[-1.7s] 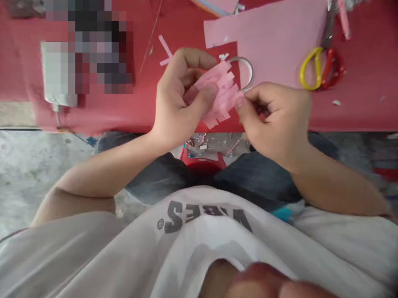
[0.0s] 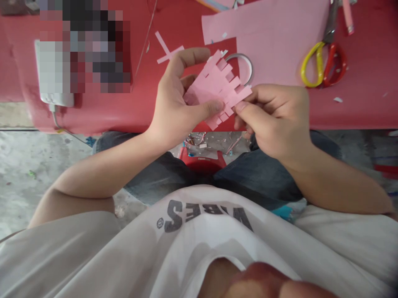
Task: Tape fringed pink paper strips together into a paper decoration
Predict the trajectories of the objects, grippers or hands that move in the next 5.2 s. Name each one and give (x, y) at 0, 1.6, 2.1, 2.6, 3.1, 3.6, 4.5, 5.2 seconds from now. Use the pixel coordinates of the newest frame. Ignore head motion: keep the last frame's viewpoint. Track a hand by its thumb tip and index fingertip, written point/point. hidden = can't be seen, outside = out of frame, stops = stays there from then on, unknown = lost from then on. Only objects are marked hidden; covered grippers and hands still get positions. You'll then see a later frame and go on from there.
fringed pink paper piece: (217, 89) (205, 82) (207, 82) (212, 83) (222, 77) (234, 76) (232, 80) (226, 77)
left hand: (220, 119)/(208, 58) (207, 107)/(191, 55) (208, 98)/(195, 58) (216, 98)/(197, 61) (226, 96)/(209, 70) (234, 98)/(224, 91) (236, 100)/(217, 98) (233, 102)/(214, 89)
right hand: (238, 104)/(237, 117) (232, 231)/(220, 221) (216, 225)/(205, 217) unknown

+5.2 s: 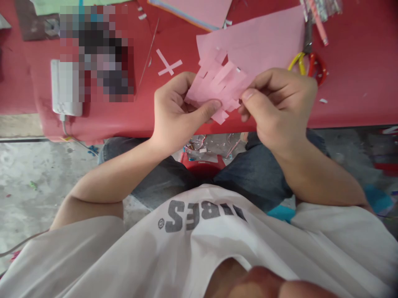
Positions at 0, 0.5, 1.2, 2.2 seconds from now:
fringed pink paper piece: (218, 84) (223, 90) (227, 99) (217, 87)
left hand: (225, 105)/(209, 94) (226, 113)/(209, 101) (228, 119)/(214, 106) (222, 112)/(213, 85)
right hand: (239, 90)/(243, 102) (261, 73)/(242, 87) (234, 105)/(237, 110) (224, 106)/(234, 99)

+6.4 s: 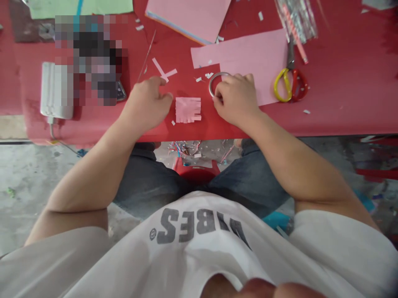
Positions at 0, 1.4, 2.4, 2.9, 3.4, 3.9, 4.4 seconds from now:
white tape roll: (220, 85) (204, 89) (229, 75) (225, 82) (227, 92) (227, 89) (226, 83)
left hand: (172, 97)/(171, 87) (205, 87)/(195, 68) (215, 130)/(224, 96) (215, 116)/(212, 106) (213, 119)/(217, 87) (209, 110)/(213, 111) (201, 81)/(199, 99)
right hand: (211, 96)/(218, 100) (217, 118)/(203, 102) (218, 104)/(211, 96) (215, 108)/(211, 103) (214, 109)/(219, 113) (216, 111)/(219, 113) (218, 105)/(222, 111)

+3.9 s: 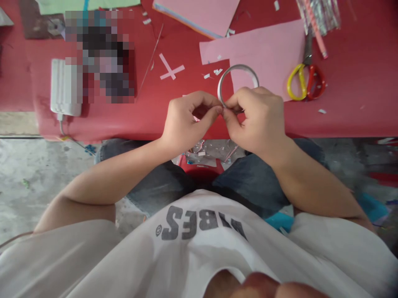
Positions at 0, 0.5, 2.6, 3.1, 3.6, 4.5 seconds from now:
white tape roll: (238, 87) (237, 81) (246, 87) stops
small piece of tape: hidden (208, 86) (242, 111) (241, 112) (244, 113) (242, 108)
left hand: (218, 109)/(222, 110) (211, 78)/(208, 98) unknown
right hand: (225, 110)/(228, 113) (229, 104)/(232, 110) (240, 123)/(278, 142) (243, 123)/(275, 139) (241, 123)/(277, 141) (241, 121)/(266, 137)

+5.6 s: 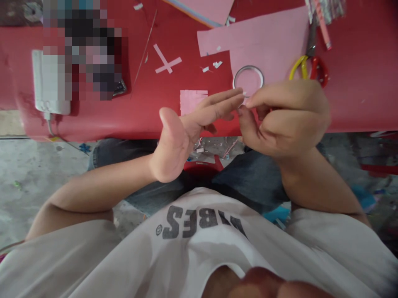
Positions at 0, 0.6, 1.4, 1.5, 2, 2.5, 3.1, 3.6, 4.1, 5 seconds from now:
small piece of tape: (243, 101) (239, 106) (244, 106) (243, 106) (234, 90) (241, 103) (256, 101) (249, 97) (247, 96) (243, 95)
right hand: (244, 117)/(271, 134) (244, 114)/(259, 126) (247, 105)/(247, 110) (248, 111)/(243, 111) (233, 133)/(237, 134) (246, 116)/(244, 104) (262, 102)/(258, 109) (253, 104)/(244, 105) (262, 100)/(258, 108) (241, 96)/(239, 98)

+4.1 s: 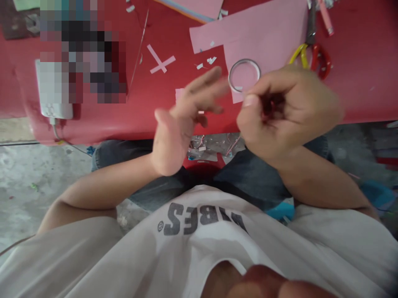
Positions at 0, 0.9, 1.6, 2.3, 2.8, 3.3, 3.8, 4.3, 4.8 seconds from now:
fringed pink paper piece: (180, 96) (180, 96) (180, 96) (192, 104) (194, 102) (197, 95) (205, 96) (212, 108) (208, 114)
small piece of tape: (234, 91) (231, 91) (222, 92) (216, 93) (222, 76) (230, 55) (250, 52) (240, 50) (246, 65)
left hand: (177, 84)/(230, 79) (221, 133)/(236, 92) (195, 101)/(214, 71) (192, 116)/(191, 93) (193, 115)/(194, 83) (200, 101)/(194, 81) (209, 96)/(200, 86) (214, 96)/(206, 102) (212, 99)/(207, 108)
right hand: (250, 94)/(247, 103) (232, 92)/(229, 94) (235, 80)/(235, 88) (217, 101)/(215, 95) (210, 98)/(215, 85) (217, 85)/(229, 60) (231, 96)/(249, 59) (221, 98)/(239, 58) (219, 113)/(246, 71)

